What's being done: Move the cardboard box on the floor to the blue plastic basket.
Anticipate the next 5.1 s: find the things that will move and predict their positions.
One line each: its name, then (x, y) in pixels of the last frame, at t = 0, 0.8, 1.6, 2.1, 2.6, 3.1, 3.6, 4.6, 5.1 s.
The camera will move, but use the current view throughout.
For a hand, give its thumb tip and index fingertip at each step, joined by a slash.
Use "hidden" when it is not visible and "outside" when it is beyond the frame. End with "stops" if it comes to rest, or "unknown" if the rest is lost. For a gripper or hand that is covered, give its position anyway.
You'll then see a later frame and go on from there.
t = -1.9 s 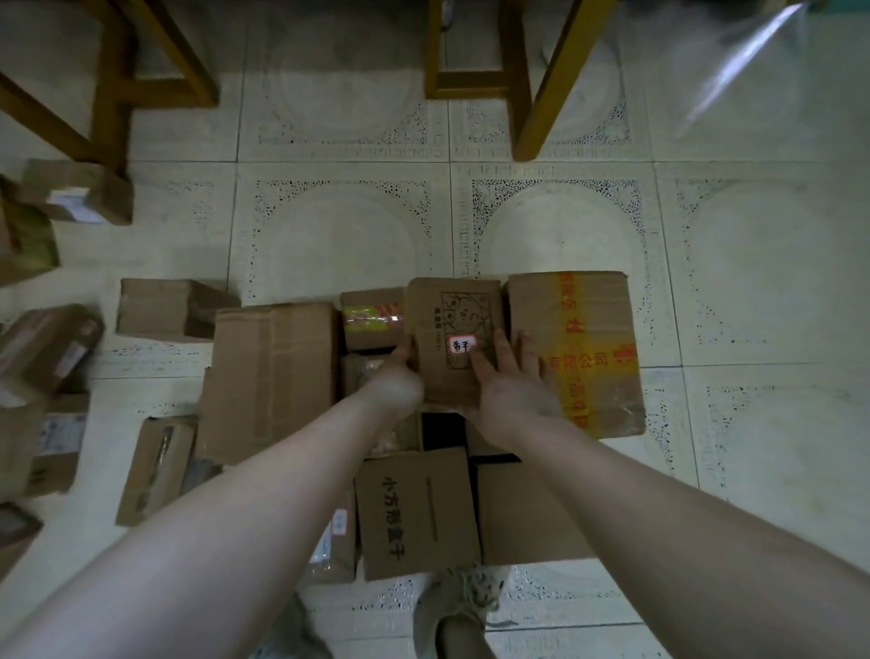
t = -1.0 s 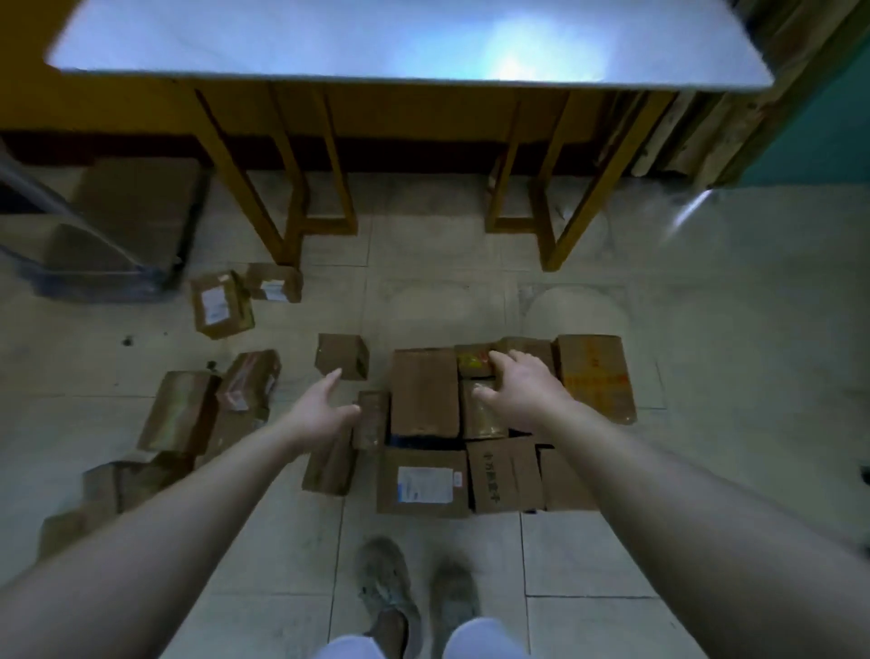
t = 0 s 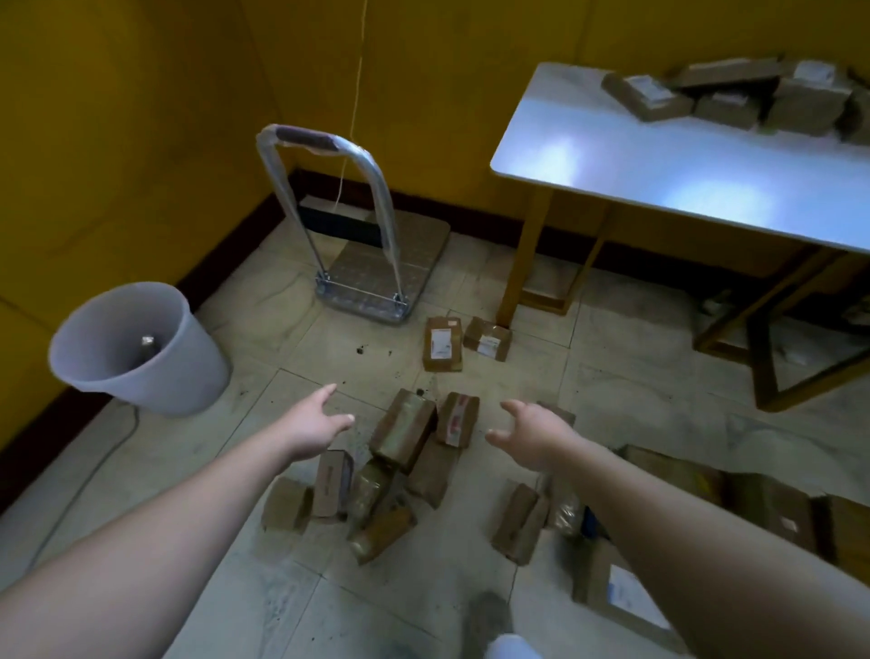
large cardboard box with yellowish tape: (402, 428) (403, 423) (379, 363) (469, 329) outside outside outside (726, 486) (733, 496)
left hand: (354, 414)/(334, 379) (383, 421)/(373, 408) (346, 382)/(337, 358) (385, 316)/(406, 311) outside/(811, 430) outside outside (712, 502)/(687, 472) (721, 511)/(699, 480)
right hand: (484, 433)/(502, 397) (403, 428)/(415, 429) (363, 381)/(400, 370) (445, 363)/(507, 348) outside outside outside (746, 531)/(765, 504) (757, 544)/(778, 517)

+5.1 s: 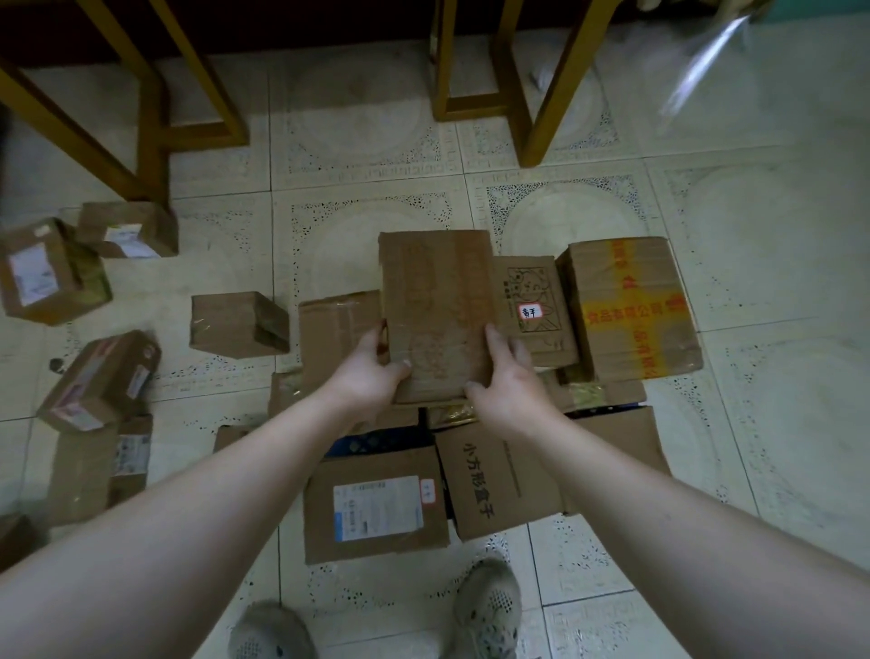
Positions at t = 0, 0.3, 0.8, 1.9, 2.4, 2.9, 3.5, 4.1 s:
large cardboard box with yellowish tape: (436, 315) (443, 315) (443, 309) (445, 306) (443, 316) (352, 332) (324, 349) (324, 349)
left hand: (408, 355)/(379, 317) (414, 363)/(385, 324) (415, 360)/(385, 323) (417, 359)/(386, 322) (390, 361)/(375, 327) (317, 380)/(296, 360) (195, 393)/(155, 353) outside
right hand: (467, 378)/(492, 319) (464, 373)/(498, 318) (476, 370)/(494, 316) (475, 363)/(498, 309) (469, 379)/(494, 322) (403, 388)/(407, 328) (331, 379)/(349, 306) outside

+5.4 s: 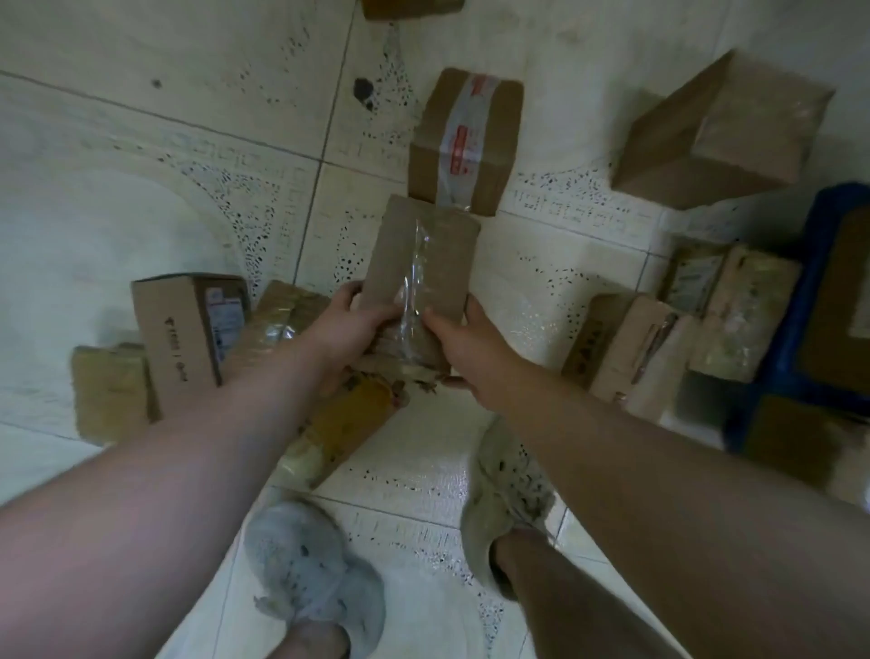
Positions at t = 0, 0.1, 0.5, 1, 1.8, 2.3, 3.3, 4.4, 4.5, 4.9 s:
narrow creased cardboard box with clear tape: (419, 285) (415, 300) hidden hidden hidden hidden outside outside stops
left hand: (402, 304)/(374, 282) (391, 328)/(359, 293) unknown

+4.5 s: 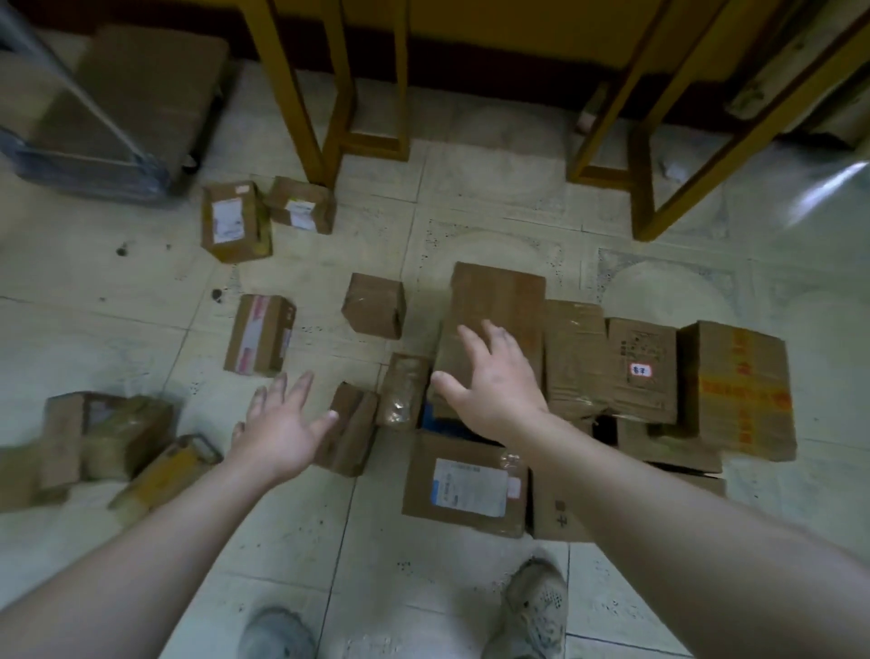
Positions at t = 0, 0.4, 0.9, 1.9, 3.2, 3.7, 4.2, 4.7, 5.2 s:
small taped box with torn white label: (128, 436) (128, 436) (128, 436) (96, 453) outside hidden hidden hidden hidden
left hand: (332, 403)/(302, 362) (29, 507)/(5, 467) outside (41, 462)/(65, 452) outside unknown
right hand: (434, 368)/(463, 317) (177, 440)/(224, 385) (51, 433)/(106, 397) (73, 445)/(112, 438) outside unknown

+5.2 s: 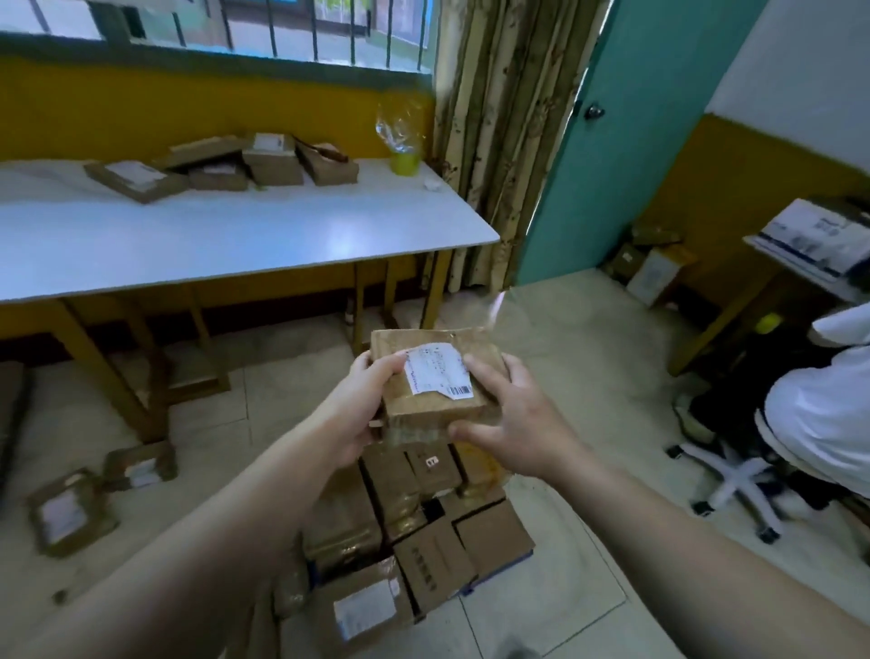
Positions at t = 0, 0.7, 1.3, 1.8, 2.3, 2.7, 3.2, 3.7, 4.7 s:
small taped box with torn white label: (435, 382) (508, 463) (494, 522) (491, 510) (492, 507) (499, 522) (496, 520) (503, 520) (517, 511)
left hand: (403, 355)/(396, 351) (520, 467)/(490, 445) (499, 528)/(483, 515) (496, 523)/(472, 503) (499, 521)/(471, 503) (502, 534)/(477, 515) (497, 520)/(473, 511) (511, 530)/(484, 505) outside
right hand: (446, 428)/(465, 348) (545, 478)/(537, 435) (520, 538)/(513, 502) (515, 526)/(510, 492) (514, 523)/(510, 490) (520, 539)/(516, 504) (523, 509)/(528, 504) (529, 518)/(534, 516) (314, 554)/(309, 490)

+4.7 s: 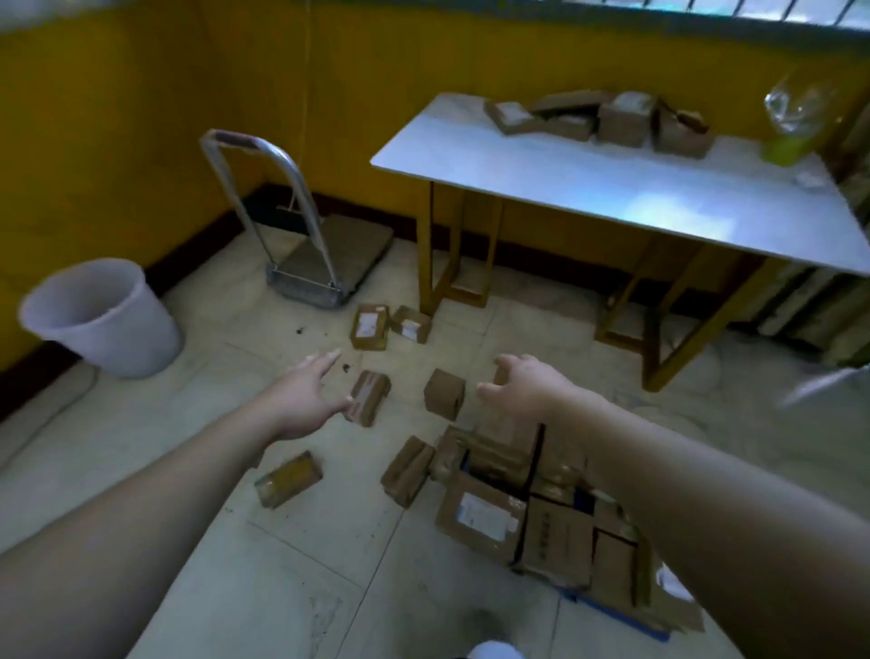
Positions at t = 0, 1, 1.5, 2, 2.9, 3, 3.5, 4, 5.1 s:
flat cardboard box with printed text: hidden (244, 431) (244, 431) (242, 430) (147, 275) (138, 251) (201, 290) (484, 525) (651, 516)
left hand: (354, 395)/(335, 345) (129, 333)/(128, 310) (181, 377)/(180, 368) (233, 418)/(233, 423) (136, 287)/(146, 279) (111, 261)/(142, 247) (158, 285)/(221, 241) (398, 471)/(467, 408) (618, 503)/(600, 453)
right hand: (473, 384)/(494, 353) (233, 312)/(263, 304) (226, 362)/(248, 357) (250, 420)/(260, 422) (136, 270)/(183, 255) (140, 252)/(183, 236) (199, 316)/(261, 293) (535, 585)/(713, 595) (693, 548)/(728, 521)

